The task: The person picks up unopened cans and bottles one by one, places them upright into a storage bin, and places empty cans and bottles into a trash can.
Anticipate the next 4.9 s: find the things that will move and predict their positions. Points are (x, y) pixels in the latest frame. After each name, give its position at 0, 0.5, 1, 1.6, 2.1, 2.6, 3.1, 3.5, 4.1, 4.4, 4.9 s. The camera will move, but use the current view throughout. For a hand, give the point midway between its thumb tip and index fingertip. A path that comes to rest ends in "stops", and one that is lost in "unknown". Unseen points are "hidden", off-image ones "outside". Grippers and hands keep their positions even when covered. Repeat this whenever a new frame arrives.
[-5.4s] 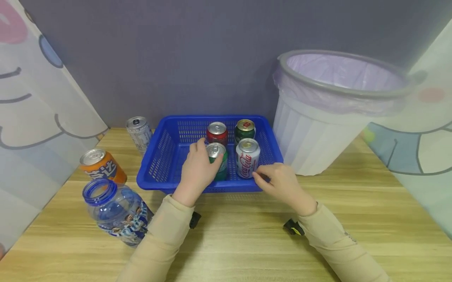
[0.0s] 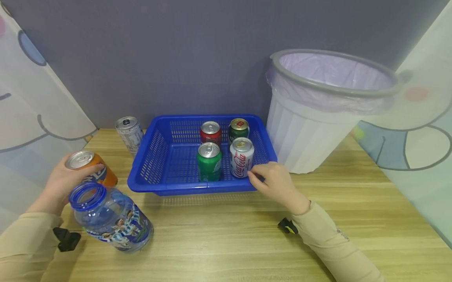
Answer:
orange Fanta can: hidden (93, 171) (86, 165) (76, 157) (88, 139) (107, 124) (124, 124) (137, 130) (150, 135) (156, 137) (165, 140)

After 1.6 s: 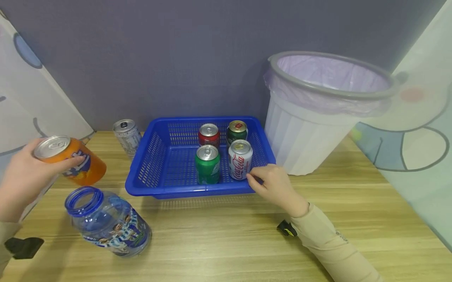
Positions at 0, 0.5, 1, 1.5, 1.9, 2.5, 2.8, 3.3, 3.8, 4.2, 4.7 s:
orange Fanta can: (73, 161) (85, 142) (105, 127) (122, 127) (135, 133) (149, 138) (155, 139) (164, 142) (168, 145) (170, 147) (173, 146)
left hand: (63, 149) (76, 131) (97, 114) (117, 117) (130, 126) (144, 132) (151, 136) (162, 141) (167, 144) stops

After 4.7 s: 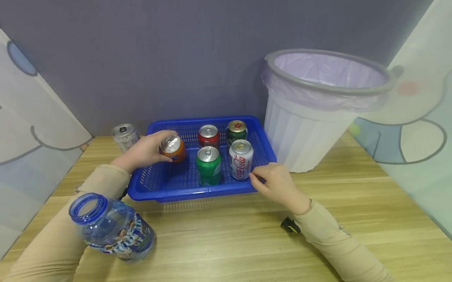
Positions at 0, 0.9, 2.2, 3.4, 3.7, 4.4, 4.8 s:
left hand: (170, 148) (171, 142) (168, 139) (152, 149) (145, 152) (116, 146) (104, 145)

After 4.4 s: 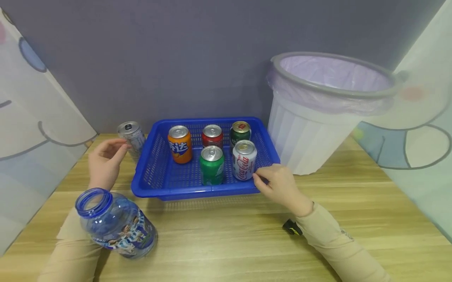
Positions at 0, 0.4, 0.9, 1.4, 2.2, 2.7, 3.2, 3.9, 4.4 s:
tall silver can: (133, 139) (133, 139) (133, 139) (133, 139) (132, 139) (133, 140) (134, 140) (132, 141) (118, 150)
left hand: (121, 143) (109, 142) (103, 143) (113, 136) (125, 130) (130, 130) (131, 129) (130, 134) (108, 137)

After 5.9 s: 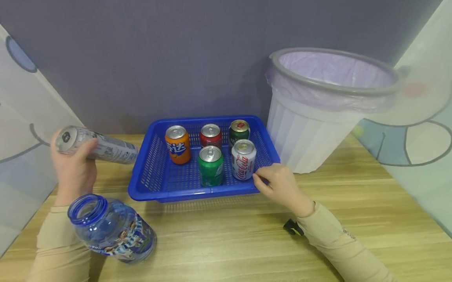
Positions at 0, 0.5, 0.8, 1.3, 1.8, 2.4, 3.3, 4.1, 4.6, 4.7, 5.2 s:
tall silver can: (97, 146) (96, 145) (96, 144) (104, 143) (127, 150) (150, 162) (162, 166) (167, 164) (169, 165) (170, 164) (173, 164)
left hand: (76, 132) (71, 130) (69, 129) (81, 130) (110, 138) (144, 152) (162, 159) (166, 156) stops

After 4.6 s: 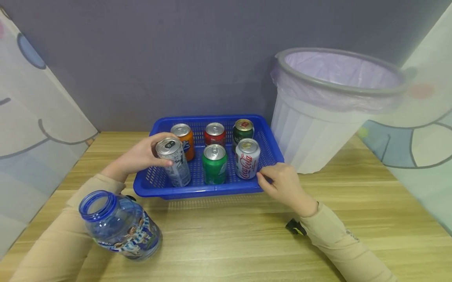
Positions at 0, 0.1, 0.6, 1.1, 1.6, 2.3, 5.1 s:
tall silver can: (174, 162) (174, 162) (178, 162) (183, 161) stops
left hand: (173, 152) (172, 151) (174, 152) (182, 150) (180, 146) (156, 141) unknown

